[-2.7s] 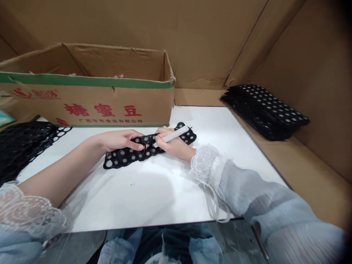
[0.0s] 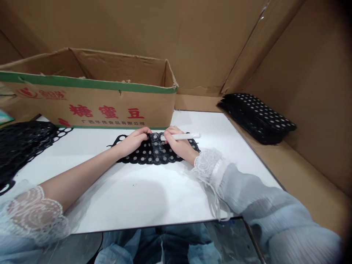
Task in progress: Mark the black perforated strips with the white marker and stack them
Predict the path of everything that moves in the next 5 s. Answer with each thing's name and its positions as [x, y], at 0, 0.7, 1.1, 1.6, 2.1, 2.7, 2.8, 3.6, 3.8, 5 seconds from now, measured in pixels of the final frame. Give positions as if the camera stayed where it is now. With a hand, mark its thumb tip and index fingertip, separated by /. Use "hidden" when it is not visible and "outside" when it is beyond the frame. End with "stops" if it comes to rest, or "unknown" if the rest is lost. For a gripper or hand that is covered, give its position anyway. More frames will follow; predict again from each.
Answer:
white marker: [181, 136] [180, 135] [181, 136] [182, 136] [183, 136] [183, 136] [182, 136] [180, 136] [172, 139] [177, 134]
left hand: [147, 137]/[150, 138] [150, 141]/[146, 141] [151, 144]/[149, 140] [151, 143]/[150, 140] [154, 143]/[152, 138] [150, 138]/[150, 141] [150, 138]/[151, 141] [158, 140]/[150, 146] [158, 141]/[154, 148] [155, 142]/[156, 143]
right hand: [166, 132]/[167, 143] [166, 132]/[168, 144] [166, 132]/[168, 144] [167, 132]/[170, 144] [167, 132]/[170, 143] [166, 131]/[173, 141] [166, 132]/[173, 140] [164, 134]/[170, 140] [161, 135]/[162, 134] [161, 135]/[163, 143]

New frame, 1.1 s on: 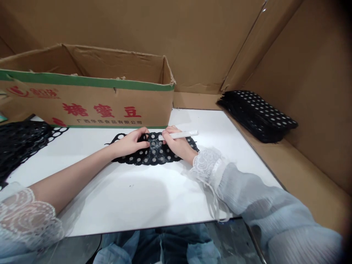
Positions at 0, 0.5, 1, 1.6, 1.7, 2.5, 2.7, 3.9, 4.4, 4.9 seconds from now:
white marker: [179, 135] [180, 135] [181, 135] [181, 135] [180, 135] [178, 135] [170, 138] [175, 133] [168, 132] [175, 139]
left hand: [149, 144]/[147, 140] [148, 143]/[148, 140] [152, 142]/[149, 137] [148, 137]/[148, 141] [148, 137]/[149, 141] [156, 139]/[148, 145] [156, 141]/[152, 148] [152, 141]/[153, 143] [152, 141]/[154, 142] [153, 153]/[149, 145]
right hand: [163, 131]/[166, 143] [165, 131]/[168, 143] [165, 131]/[168, 142] [164, 130]/[171, 140] [163, 131]/[171, 139] [162, 133]/[167, 139] [159, 134]/[160, 133] [158, 134]/[161, 142] [158, 130]/[158, 136] [159, 143]/[165, 151]

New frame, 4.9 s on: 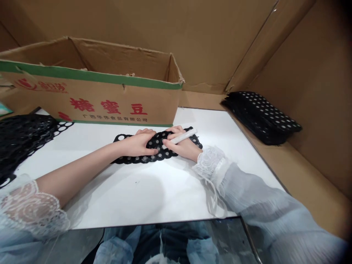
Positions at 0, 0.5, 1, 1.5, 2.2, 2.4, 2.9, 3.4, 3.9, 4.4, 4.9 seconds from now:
white marker: [180, 138] [178, 140] [172, 140] [175, 141] [179, 134] [176, 134] [174, 132] [179, 133] [182, 133] [180, 132] [177, 131]
left hand: [158, 151]/[153, 143] [156, 149]/[151, 144] [159, 148]/[155, 148] [157, 146]/[150, 132] [155, 151]/[148, 153] [155, 153]/[147, 155] [153, 148]/[149, 153] [154, 149]/[148, 151] [146, 149]/[148, 154] [160, 150]/[155, 152] [160, 147]/[154, 150]
right hand: [164, 141]/[170, 149] [162, 142]/[167, 149] [162, 138]/[163, 140] [163, 139]/[167, 141] [167, 140]/[173, 142] [166, 140]/[171, 142] [165, 140]/[169, 142] [168, 139]/[174, 142] stops

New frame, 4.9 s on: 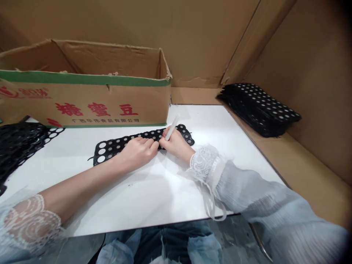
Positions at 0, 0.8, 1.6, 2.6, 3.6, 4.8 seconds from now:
bundle of black perforated strips: [146, 142] [148, 144] [146, 148] stops
white marker: [171, 130] [175, 125] [176, 126] [174, 138] [174, 132] [175, 133]
left hand: [154, 147]/[149, 151] [151, 140]/[152, 132] [150, 135]/[151, 139] [150, 136]/[149, 142] [152, 139]/[149, 142] [156, 148]/[150, 146]
right hand: [164, 139]/[168, 139] [160, 127]/[163, 134] [159, 126]/[165, 135] [156, 131]/[160, 138] [157, 133]/[161, 141] [157, 138]/[163, 146]

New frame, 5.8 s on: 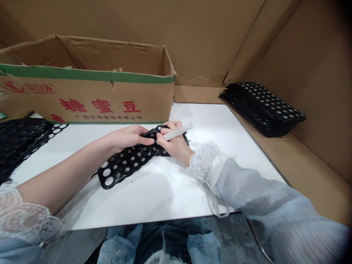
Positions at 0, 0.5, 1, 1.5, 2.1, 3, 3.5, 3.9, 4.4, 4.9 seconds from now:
bundle of black perforated strips: [145, 150] [144, 153] [141, 156] [138, 153] [136, 154] [133, 151] [136, 150] [133, 151] [133, 153] [135, 157]
white marker: [175, 133] [177, 128] [177, 134] [187, 121] [182, 122] [162, 131] [161, 128] [181, 121] [177, 126] [176, 133]
left hand: [156, 142]/[148, 144] [156, 143]/[150, 146] [154, 145]/[153, 147] [149, 145]/[149, 144] [146, 162]/[144, 146] [141, 155]/[139, 156] [145, 150]/[140, 152] [146, 161]/[140, 157] [135, 145]/[134, 141] [132, 145]/[137, 144]
right hand: [158, 134]/[163, 144] [159, 131]/[161, 141] [164, 129]/[164, 134] [171, 123]/[171, 131] [167, 125]/[173, 131] [155, 136]/[159, 135] [154, 138]/[155, 136] [167, 121]/[172, 126] [162, 127]/[167, 131] [160, 131]/[167, 138]

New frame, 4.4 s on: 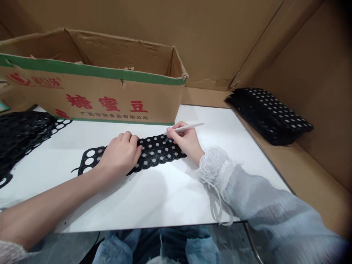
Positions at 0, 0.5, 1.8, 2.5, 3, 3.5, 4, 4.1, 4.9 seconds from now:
bundle of black perforated strips: [137, 154] [139, 158] [150, 154] [149, 153] [148, 153] [148, 151] [148, 152] [149, 152] [152, 150]
white marker: [184, 128] [183, 136] [194, 142] [193, 140] [194, 141] [184, 147] [190, 143] [190, 141] [192, 143]
left hand: [140, 145]/[138, 141] [137, 145]/[142, 145] [164, 139]/[161, 144] [163, 138]/[159, 142] [161, 143]/[162, 144] [161, 144]/[158, 147] [164, 148]/[164, 142] [164, 151]/[165, 137] [166, 151]/[161, 150]
right hand: [169, 129]/[173, 133] [166, 133]/[173, 140] [178, 137]/[180, 149] [174, 135]/[177, 143] [175, 140]/[180, 149] [170, 140]/[172, 146] [171, 146]/[178, 155] [173, 146]/[179, 154] [174, 143]/[179, 151]

